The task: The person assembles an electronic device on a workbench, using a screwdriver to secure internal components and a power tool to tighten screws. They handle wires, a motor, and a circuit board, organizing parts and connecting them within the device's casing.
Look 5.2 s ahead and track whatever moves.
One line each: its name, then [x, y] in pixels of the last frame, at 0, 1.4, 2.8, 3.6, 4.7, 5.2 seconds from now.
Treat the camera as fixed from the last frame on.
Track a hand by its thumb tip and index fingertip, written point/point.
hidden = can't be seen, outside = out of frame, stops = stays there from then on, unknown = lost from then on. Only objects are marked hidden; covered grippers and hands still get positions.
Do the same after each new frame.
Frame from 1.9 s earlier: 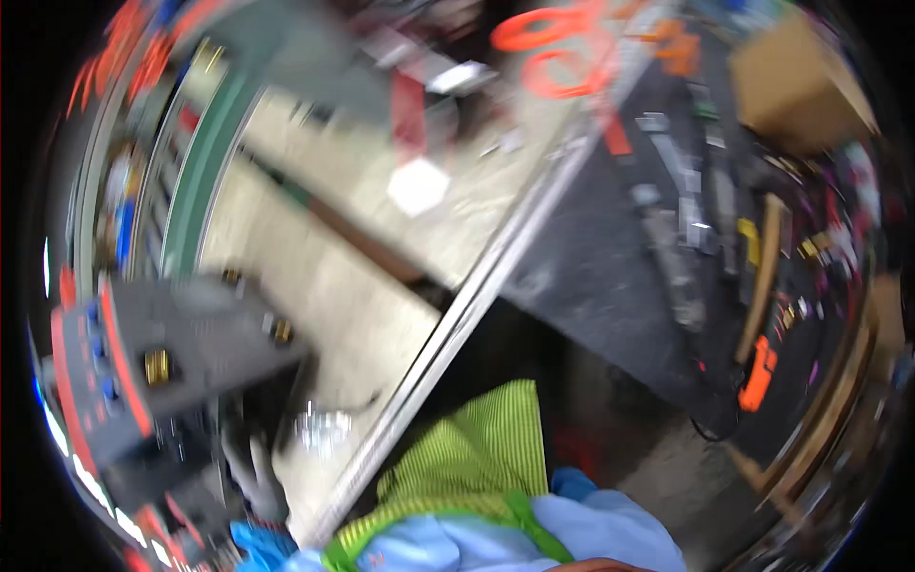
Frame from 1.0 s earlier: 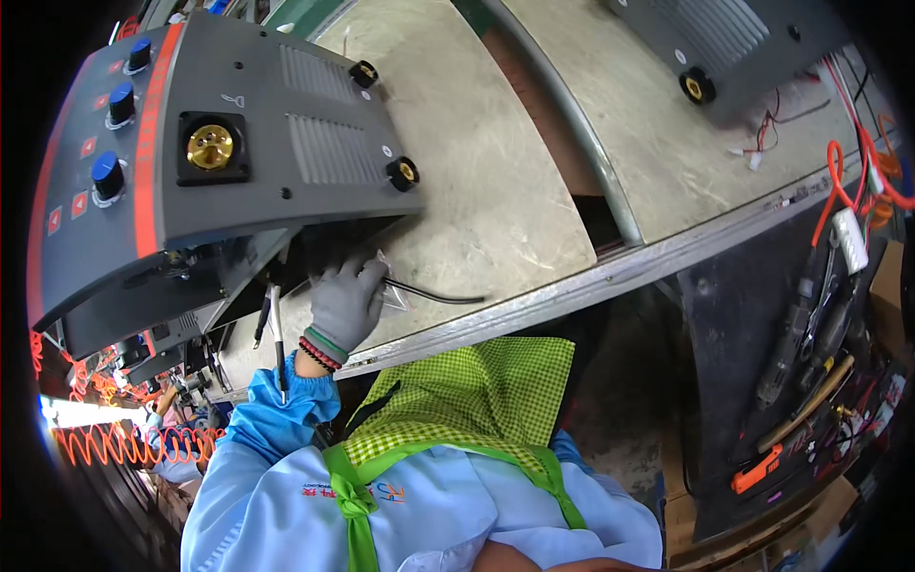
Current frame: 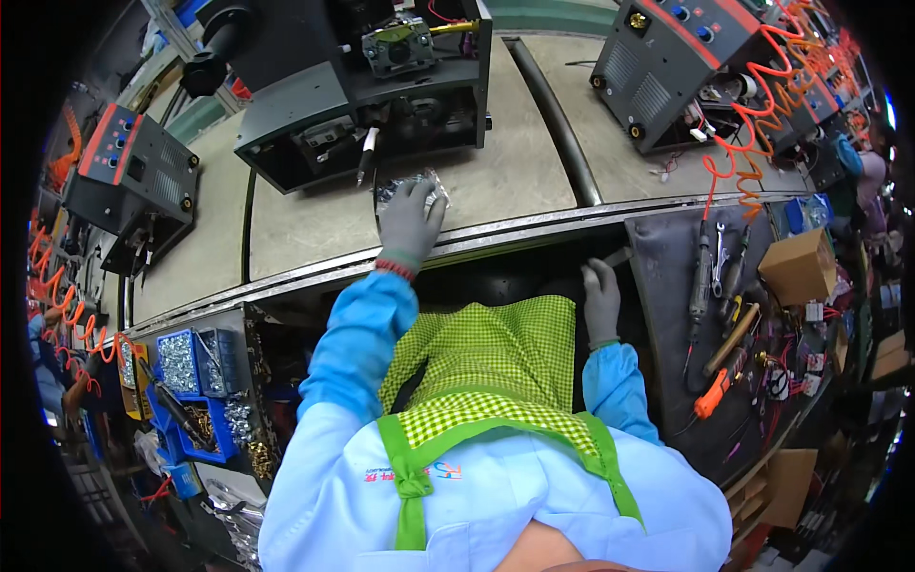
clear plastic parts bag: [417, 192] [423, 225] [442, 220] [443, 213] [446, 206] [447, 197]
thin black-handled screwdriver: hidden hidden hidden [435, 209] [447, 199] [478, 194]
left hand: [441, 206]/[431, 189] [433, 223]/[436, 225] [432, 196]/[425, 186] [419, 218]/[406, 193] [428, 213]/[398, 180] [421, 201]/[411, 197]
right hand: [589, 276]/[590, 266] [442, 228]/[443, 225] [469, 222]/[472, 216] [473, 219]/[470, 216] [484, 206]/[484, 202] [509, 197]/[507, 199]

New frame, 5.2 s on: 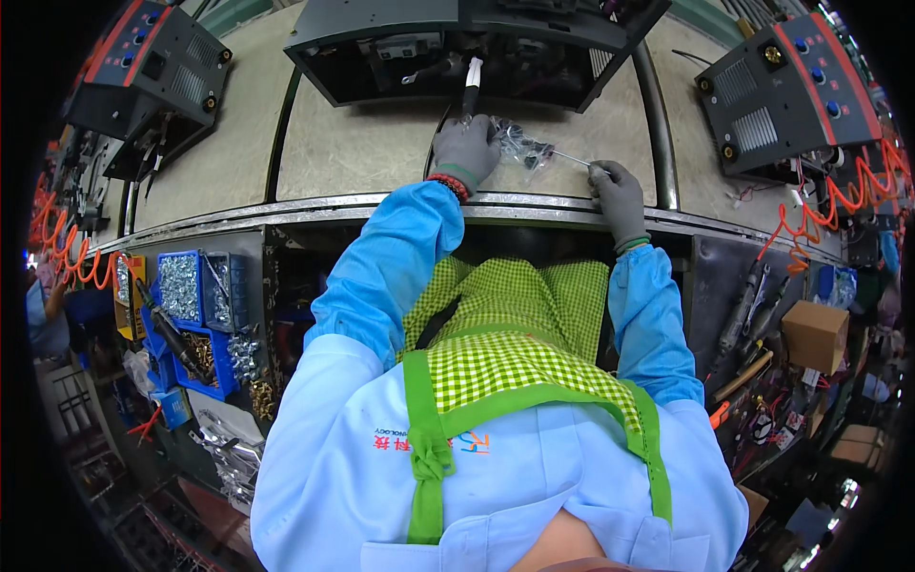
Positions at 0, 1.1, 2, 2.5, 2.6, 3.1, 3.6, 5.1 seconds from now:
clear plastic parts bag: [522, 146] [498, 154] [518, 155] [505, 164] [508, 165] [490, 150] [492, 152] [502, 158]
short black tube: [430, 150] [430, 150] [430, 150] [430, 150] [430, 150] [430, 150] [435, 196] [466, 196]
left hand: [494, 142]/[483, 135] [480, 159]/[467, 127] [511, 162]/[506, 158] [505, 152]/[504, 153] [505, 153]/[504, 153] [480, 155]/[460, 133] [482, 148]/[477, 141] [503, 145]/[496, 142]
right hand: [592, 168]/[586, 168] [513, 177]/[524, 164] [526, 172]/[527, 156] [514, 170]/[511, 155] [505, 175]/[506, 157] [502, 179]/[512, 162] [519, 163]/[514, 157] [504, 159]/[514, 150]

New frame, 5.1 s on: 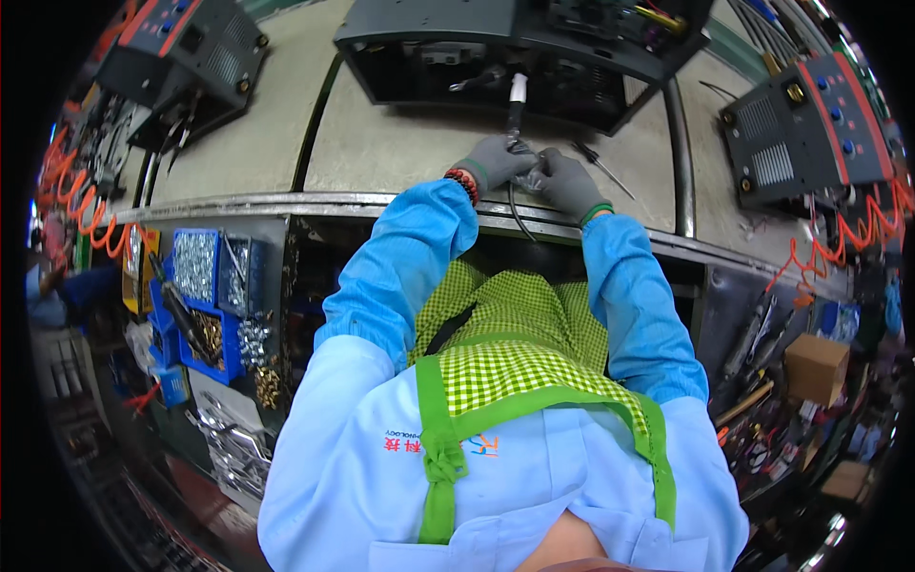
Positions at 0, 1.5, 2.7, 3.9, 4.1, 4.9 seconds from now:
clear plastic parts bag: [529, 172] hidden [508, 164] stops
short black tube: [512, 204] [452, 161] [490, 191] [479, 200] [492, 201] [485, 188]
left hand: [532, 159]/[524, 155] [458, 154]/[470, 143] [498, 147]/[506, 152] [500, 152]/[485, 146] [496, 145]/[489, 118] [514, 150]/[509, 146]
right hand: [531, 173]/[541, 165] [485, 139]/[486, 135] [528, 170]/[519, 174] [532, 165]/[530, 168] [533, 166]/[531, 164] [525, 169]/[523, 154]

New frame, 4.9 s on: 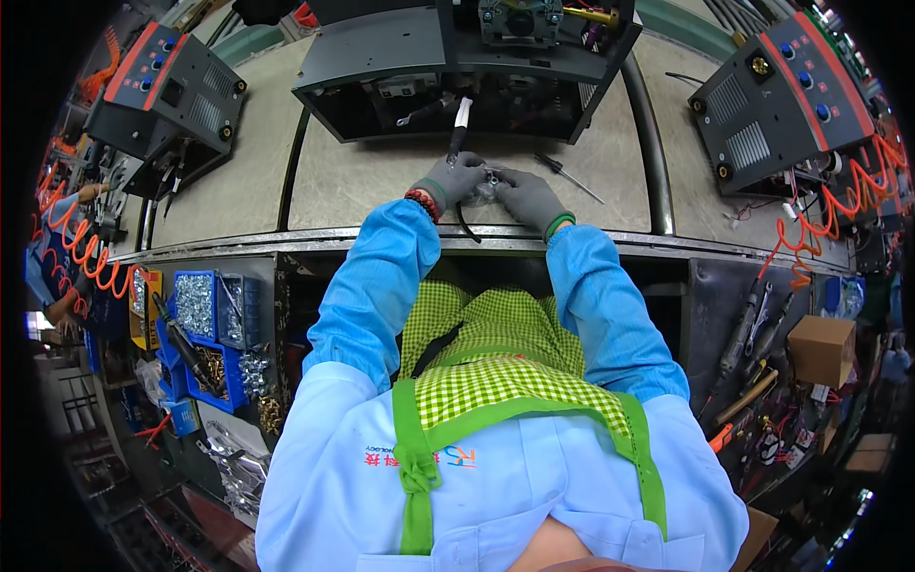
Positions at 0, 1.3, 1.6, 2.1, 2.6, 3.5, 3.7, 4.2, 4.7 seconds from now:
clear plastic parts bag: [486, 186] [492, 179] [489, 185] [479, 170] [477, 179] [491, 160] [481, 169] [528, 175] [801, 282]
short black tube: [459, 212] [469, 216] [468, 215] [459, 219] [465, 216] [468, 227] [466, 222] [464, 202] [461, 182]
left hand: [484, 171]/[480, 168] [487, 174]/[486, 176] [492, 174]/[491, 182] [476, 165]/[476, 156] [466, 166]/[471, 157] [464, 150]/[470, 142] [456, 158]/[462, 148] [498, 166]/[509, 157] [552, 190]/[553, 177]
right hand: [496, 189]/[494, 173] [495, 186]/[504, 173] [487, 193]/[499, 177] [527, 169]/[529, 171] [529, 152]/[533, 150] [542, 174]/[534, 144] [544, 181]/[529, 148] [556, 175]/[558, 143] [800, 289]/[802, 277]

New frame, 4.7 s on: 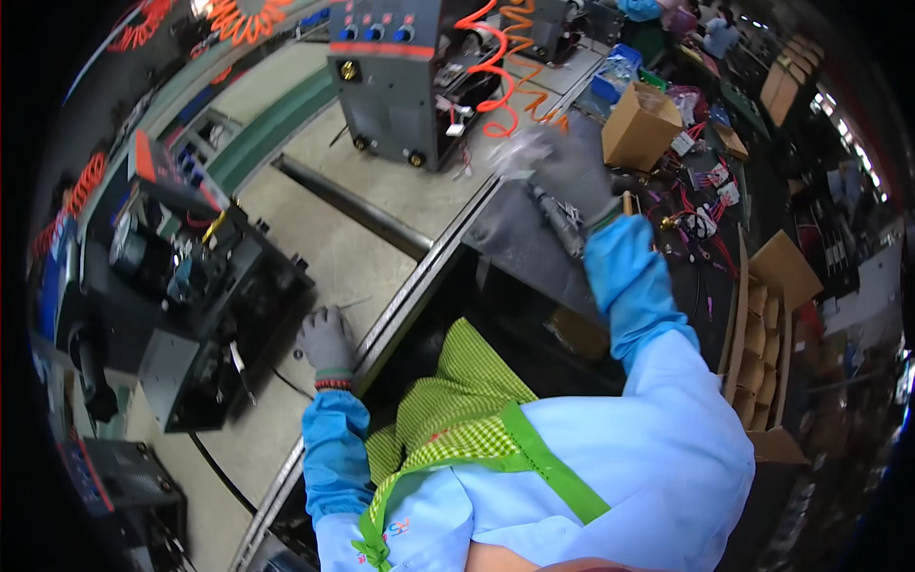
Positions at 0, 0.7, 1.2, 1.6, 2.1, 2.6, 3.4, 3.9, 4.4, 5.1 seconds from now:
left hand: [342, 321]/[334, 312] [356, 334]/[345, 320] [328, 353]/[322, 351] [323, 340]/[311, 329] [247, 304]/[231, 296] [264, 302]/[239, 289] [247, 305]/[224, 305] [245, 303]/[223, 303] [323, 339]/[301, 322] [322, 326]/[316, 317]
right hand: [523, 158]/[519, 146] [591, 91]/[586, 76] [290, 263]/[258, 230] [145, 262]/[152, 210] [134, 259]/[130, 216] [119, 263]/[113, 218] [126, 269]/[119, 224] [126, 270]/[118, 226] [131, 255]/[120, 222] [133, 252]/[123, 218]

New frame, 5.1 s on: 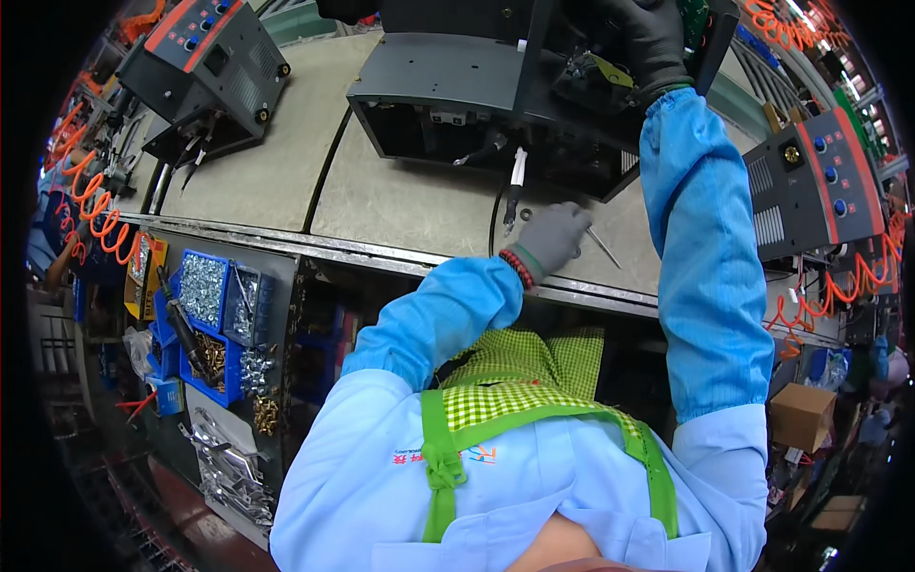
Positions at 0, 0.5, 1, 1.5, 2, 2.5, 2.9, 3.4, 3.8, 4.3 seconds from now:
wire feed motor assembly: [593, 64] [591, 63] [585, 59] [581, 63] [596, 55] [576, 53] [565, 41] [571, 44] stops
left hand: [574, 230]/[580, 219] [572, 150]/[560, 117] [579, 169]/[561, 117] [581, 176]/[559, 121] [600, 61]/[547, 33] [571, 36]/[555, 30] stops
right hand: outside outside outside outside outside [599, 46]/[621, 30] [569, 155]/[575, 140] [530, 153]/[543, 128] [530, 141]/[552, 113] [628, 72]/[616, 81]

